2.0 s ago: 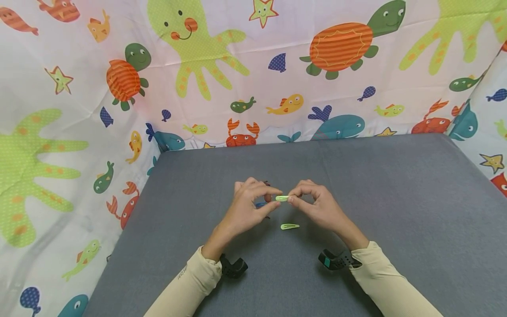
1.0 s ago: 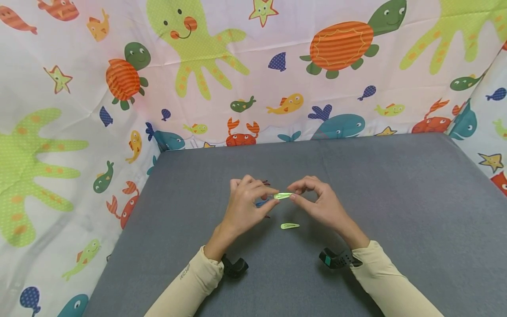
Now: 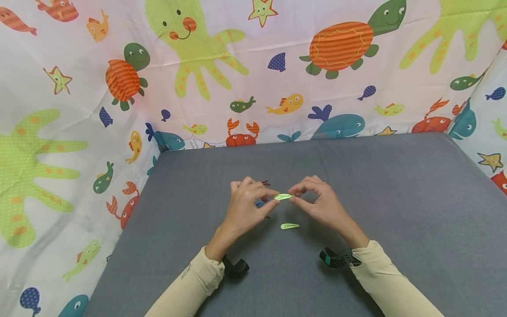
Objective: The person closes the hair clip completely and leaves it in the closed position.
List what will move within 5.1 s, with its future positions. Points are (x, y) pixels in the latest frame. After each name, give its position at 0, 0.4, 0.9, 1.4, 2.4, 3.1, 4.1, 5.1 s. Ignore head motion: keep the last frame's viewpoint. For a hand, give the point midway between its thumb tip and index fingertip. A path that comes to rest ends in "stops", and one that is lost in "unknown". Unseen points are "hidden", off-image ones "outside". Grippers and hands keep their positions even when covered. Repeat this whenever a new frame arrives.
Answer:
light green snap hair clip: (283, 196) (283, 200) (284, 201) (284, 206) (285, 211) (286, 214) stops
left hand: (281, 198) (281, 201) (282, 203) (282, 206) (283, 212) (284, 215) stops
right hand: (291, 196) (290, 200) (291, 202) (291, 206) (291, 212) (291, 214) stops

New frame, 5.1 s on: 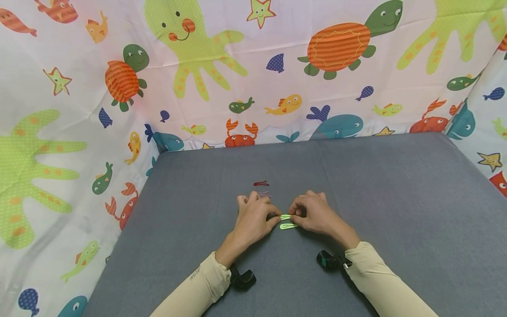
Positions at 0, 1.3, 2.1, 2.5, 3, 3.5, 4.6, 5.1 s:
left hand: (283, 216) (283, 215) (270, 198) (269, 202) (264, 206) (261, 209) (257, 216) (257, 216)
right hand: (292, 216) (291, 215) (290, 216) (289, 213) (286, 212) (280, 214) (268, 217) (268, 218)

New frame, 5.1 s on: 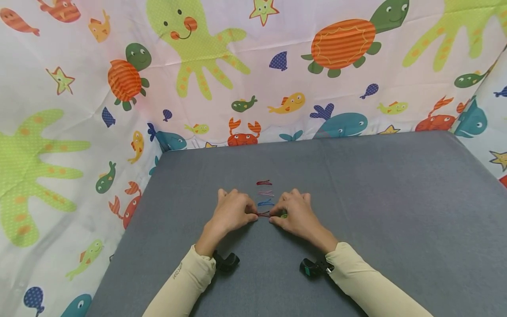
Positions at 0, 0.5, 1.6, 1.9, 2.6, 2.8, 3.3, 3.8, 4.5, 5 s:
red snap hair clip: (264, 214) (264, 214) (268, 209) (271, 207) (278, 199) (281, 197) stops
left hand: (260, 216) (261, 215) (266, 210) (269, 209) (276, 201) (278, 199) (280, 197) stops
right hand: (271, 217) (270, 217) (275, 212) (278, 210) (285, 202) (287, 200) (288, 198) stops

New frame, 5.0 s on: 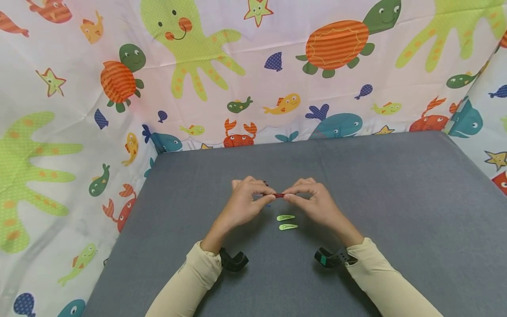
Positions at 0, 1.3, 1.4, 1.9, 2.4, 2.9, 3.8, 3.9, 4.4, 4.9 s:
red snap hair clip: (279, 195) (280, 193) (280, 193) (279, 192) (280, 193) (280, 202) (281, 206) stops
left hand: (279, 197) (281, 193) (281, 193) (278, 193) (278, 196) (279, 205) stops
right hand: (284, 196) (287, 194) (287, 194) (289, 191) (289, 195) (289, 203) (288, 206) stops

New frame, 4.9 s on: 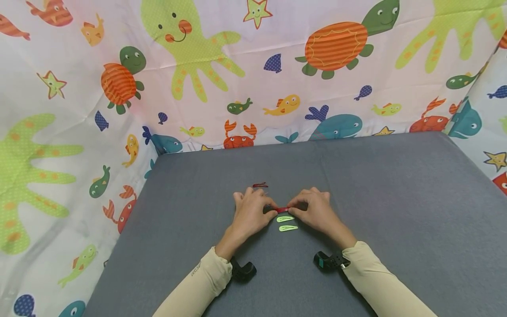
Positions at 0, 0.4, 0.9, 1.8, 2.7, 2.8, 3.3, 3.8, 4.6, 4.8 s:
left hand: (279, 210) (280, 209) (280, 210) (267, 200) (259, 207) (258, 207) (258, 208) (259, 208) (263, 205) (266, 203)
right hand: (289, 208) (290, 209) (291, 209) (288, 206) (277, 204) (275, 204) (272, 205) (270, 207) (275, 203) (278, 200)

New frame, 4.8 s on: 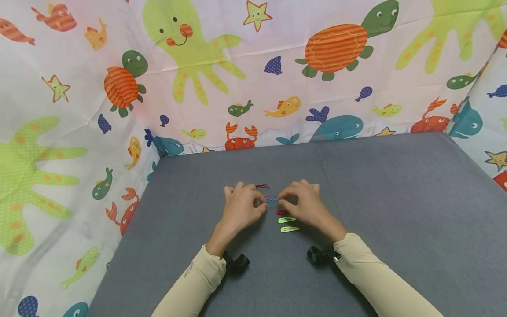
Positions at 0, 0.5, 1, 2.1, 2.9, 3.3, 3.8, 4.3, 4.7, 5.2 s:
blue snap hair clip: (272, 201) (275, 197) (276, 194) (277, 192) stops
left hand: (267, 204) (272, 199) (274, 197) (275, 195) (275, 194) (274, 195) (274, 195) (277, 195) stops
right hand: (279, 201) (282, 197) (284, 195) (283, 193) (283, 193) (282, 194) (282, 194) (284, 193) stops

